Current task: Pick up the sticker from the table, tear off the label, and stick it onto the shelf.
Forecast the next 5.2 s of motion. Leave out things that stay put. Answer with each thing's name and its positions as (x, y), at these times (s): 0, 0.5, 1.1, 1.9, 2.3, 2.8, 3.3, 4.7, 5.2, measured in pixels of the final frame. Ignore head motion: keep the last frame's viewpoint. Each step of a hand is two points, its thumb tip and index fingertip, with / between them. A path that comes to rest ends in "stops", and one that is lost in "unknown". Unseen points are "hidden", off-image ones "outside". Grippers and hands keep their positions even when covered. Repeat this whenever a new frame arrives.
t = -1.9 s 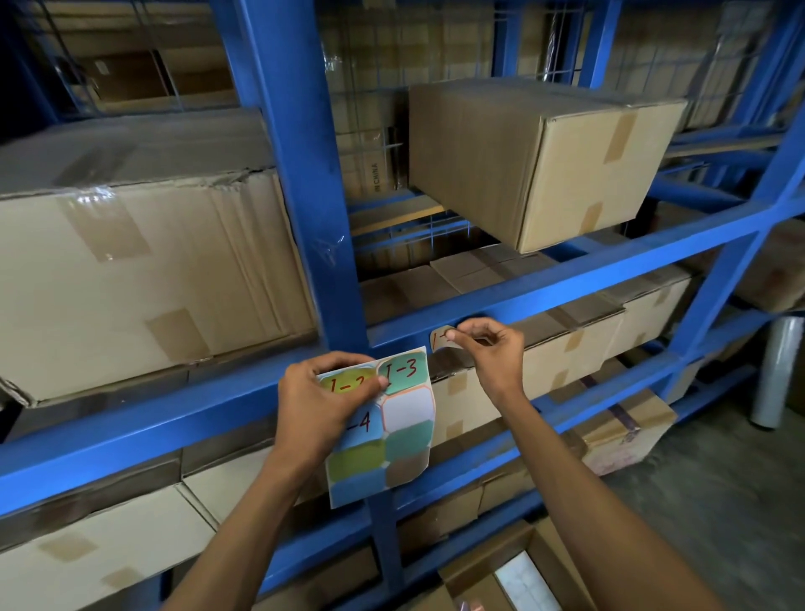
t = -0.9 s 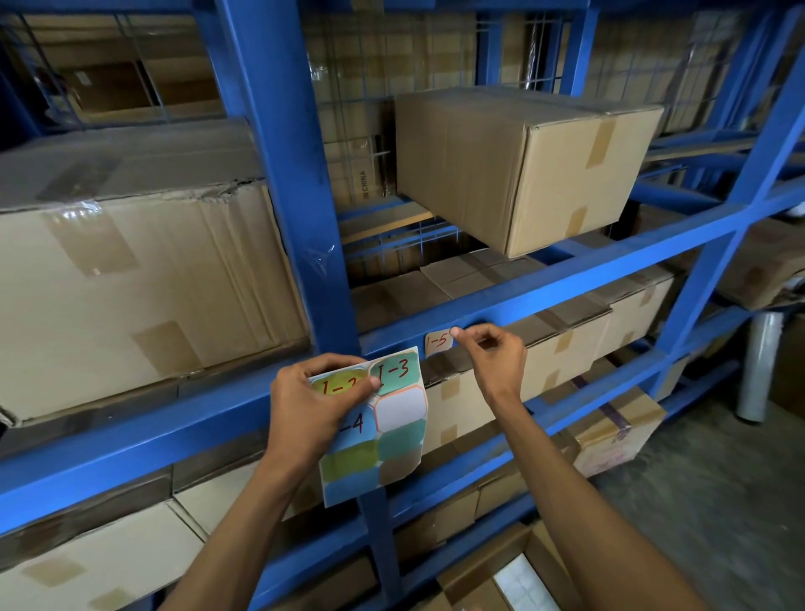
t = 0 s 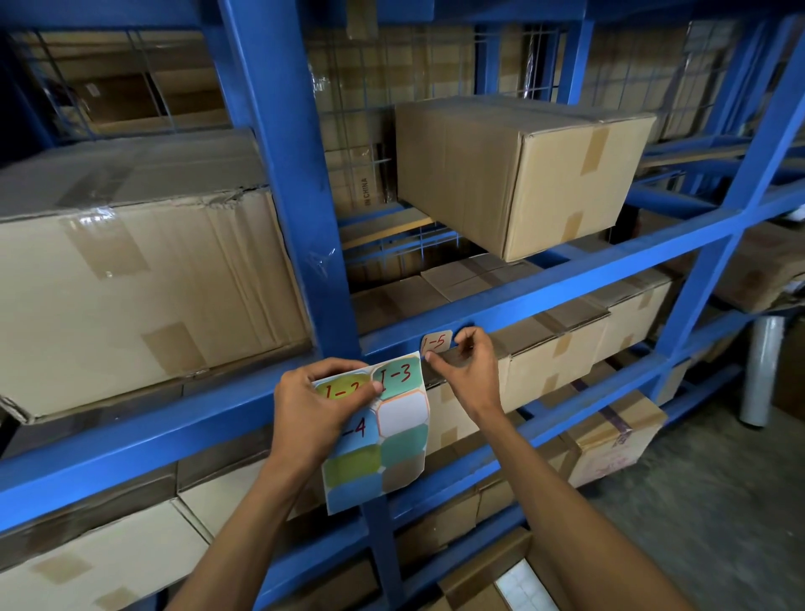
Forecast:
multicolored sticker sheet: (375, 433) (363, 443) (371, 452) (379, 443) (385, 439) (382, 435) (370, 380) (305, 126) (314, 121)
teal label marked 1-3: (398, 377) (384, 382) (391, 386) (395, 379) (396, 365) (397, 358) (416, 263) outside outside
blue label marked 1-4: (356, 428) (343, 439) (349, 447) (352, 445) (355, 437) (350, 423) (324, 365) (263, 80) (276, 78)
green label marked 1-2: (343, 388) (328, 398) (334, 403) (337, 398) (336, 389) (334, 371) (313, 309) (246, 3) (259, 2)
left hand: (382, 386)/(372, 373) (367, 394)/(358, 380) (375, 398)/(366, 385) (380, 393)/(369, 380) (377, 384)/(368, 368) (369, 364)/(369, 349) (353, 304)/(349, 292) outside outside
right hand: (429, 357)/(455, 345) (418, 339)/(455, 340) (411, 340)/(461, 344) (446, 332)/(471, 348) (413, 365)/(415, 336) (406, 351)/(408, 336) (429, 277)/(433, 263) outside outside

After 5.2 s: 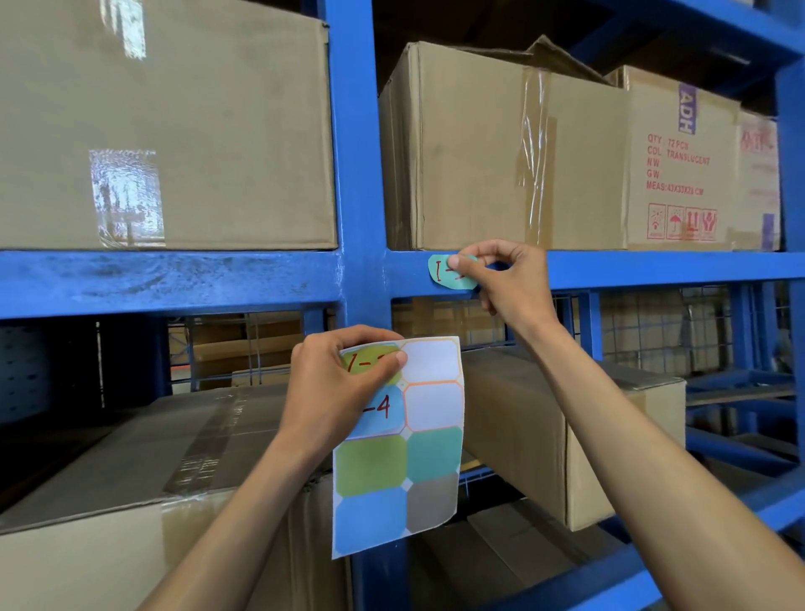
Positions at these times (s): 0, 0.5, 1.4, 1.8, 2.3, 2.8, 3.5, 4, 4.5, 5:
multicolored sticker sheet: (401, 443) (401, 446) (403, 460) (390, 468) (380, 487) (350, 531) outside outside outside outside
blue label marked 1-4: (376, 411) (376, 413) (375, 423) (359, 432) (346, 448) (300, 497) outside outside outside outside
green label marked 1-2: (372, 364) (372, 366) (371, 373) (352, 379) (340, 393) (288, 437) outside outside outside outside
left hand: (400, 352)/(398, 346) (400, 354)/(398, 348) (402, 360)/(400, 353) (386, 365)/(382, 357) (377, 378)/(374, 370) (327, 418)/(321, 409) (105, 592)/(106, 583) outside outside outside
right hand: (453, 256)/(460, 259) (450, 256)/(459, 257) (471, 282)/(485, 267) (431, 283)/(477, 260) (431, 247)/(480, 254) (408, 343)/(423, 359) outside outside outside outside

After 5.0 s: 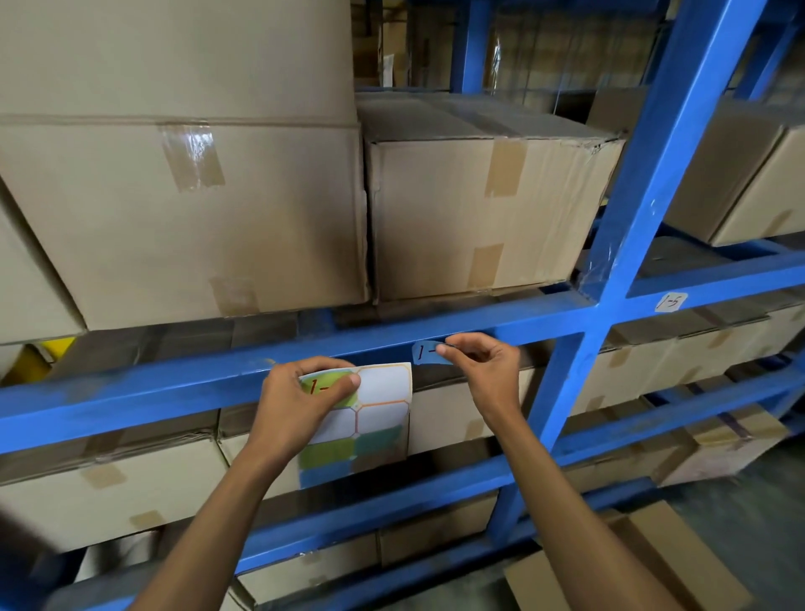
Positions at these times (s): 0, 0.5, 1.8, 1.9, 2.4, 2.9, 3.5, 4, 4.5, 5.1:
multicolored sticker sheet: (356, 422) (369, 419) (364, 419) (363, 419) (351, 425) (352, 434) (359, 442) (365, 377) (412, 334) (406, 284)
green label marked 1-2: (330, 387) (343, 379) (339, 376) (338, 376) (323, 383) (321, 387) (329, 389) (329, 333) (387, 305) (389, 273)
left hand: (356, 374)/(355, 373) (369, 367)/(367, 365) (365, 364)/(364, 362) (365, 365)/(364, 362) (352, 371)/(352, 369) (355, 376)/(354, 373) (362, 376)/(360, 371) (346, 308)/(358, 311) (387, 267)/(416, 283) (368, 245)/(408, 239)
right hand: (439, 349)/(445, 340) (437, 348)/(444, 341) (453, 346)/(461, 350) (451, 351)/(462, 352) (416, 348)/(457, 342) (439, 342)/(466, 346) (455, 350)/(472, 345) (400, 343)/(413, 331) (392, 305)/(414, 270) (391, 274)/(414, 246)

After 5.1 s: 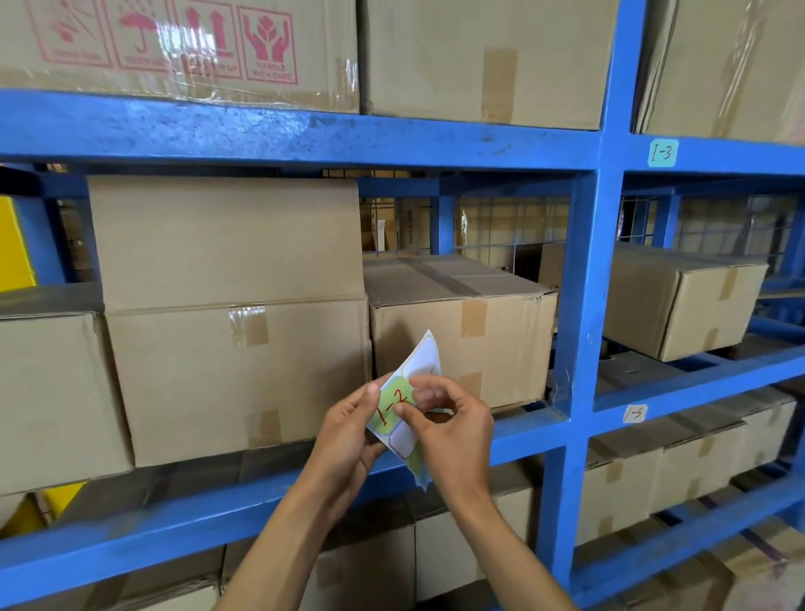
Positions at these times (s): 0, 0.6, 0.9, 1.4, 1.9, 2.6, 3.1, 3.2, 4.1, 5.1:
multicolored sticker sheet: (405, 412) (397, 415) (391, 411) (385, 400) (372, 363) (370, 301) (371, 303) (371, 304) (371, 307) (372, 312)
green label marked 1-2: (392, 404) (384, 399) (384, 387) (382, 370) (401, 248) (416, 148) stops
left hand: (376, 384)/(405, 378) (367, 381)/(390, 366) (371, 391)/(389, 376) (347, 368)/(372, 363) (339, 295)/(342, 291) (349, 237)/(344, 222) (350, 238)/(344, 225) (351, 240)/(344, 227) stops
right hand: (394, 405)/(409, 384) (391, 388)/(398, 382) (392, 378)/(394, 360) (389, 360)/(390, 353) (404, 242)/(414, 228) (418, 132)/(429, 131) (414, 132)/(424, 133) (414, 133)/(425, 134) (411, 127)/(427, 131) (419, 163)/(441, 139)

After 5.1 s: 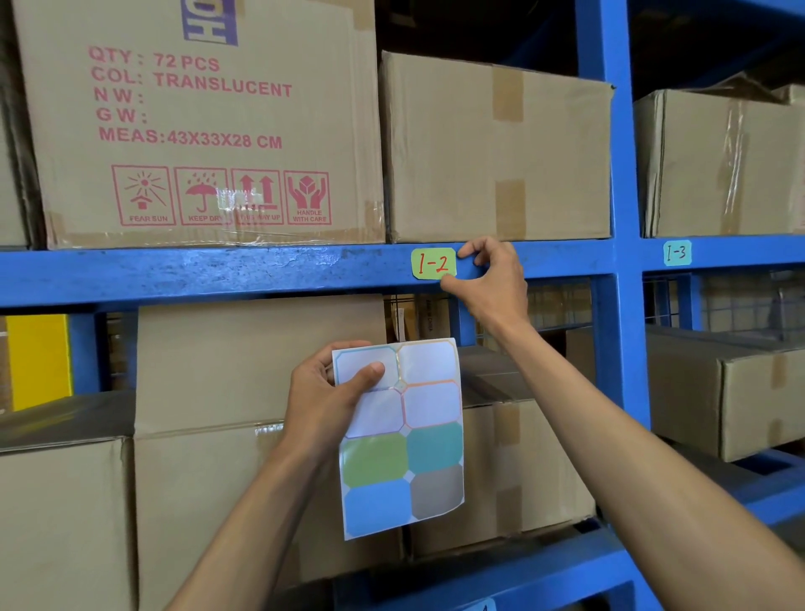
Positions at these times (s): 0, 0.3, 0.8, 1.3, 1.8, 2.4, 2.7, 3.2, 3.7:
multicolored sticker sheet: (402, 436) (395, 438) (393, 443) (409, 452) (486, 451) outside hidden hidden hidden
left hand: (379, 367)/(371, 351) (372, 370)/(366, 354) (370, 373)/(364, 357) (389, 375)/(389, 370) (457, 365)/(460, 366) outside outside unknown
right hand: (442, 280)/(462, 259) (420, 271)/(468, 249) (418, 245)/(469, 250) (452, 275)/(473, 276) (532, 420)/(521, 410) outside unknown

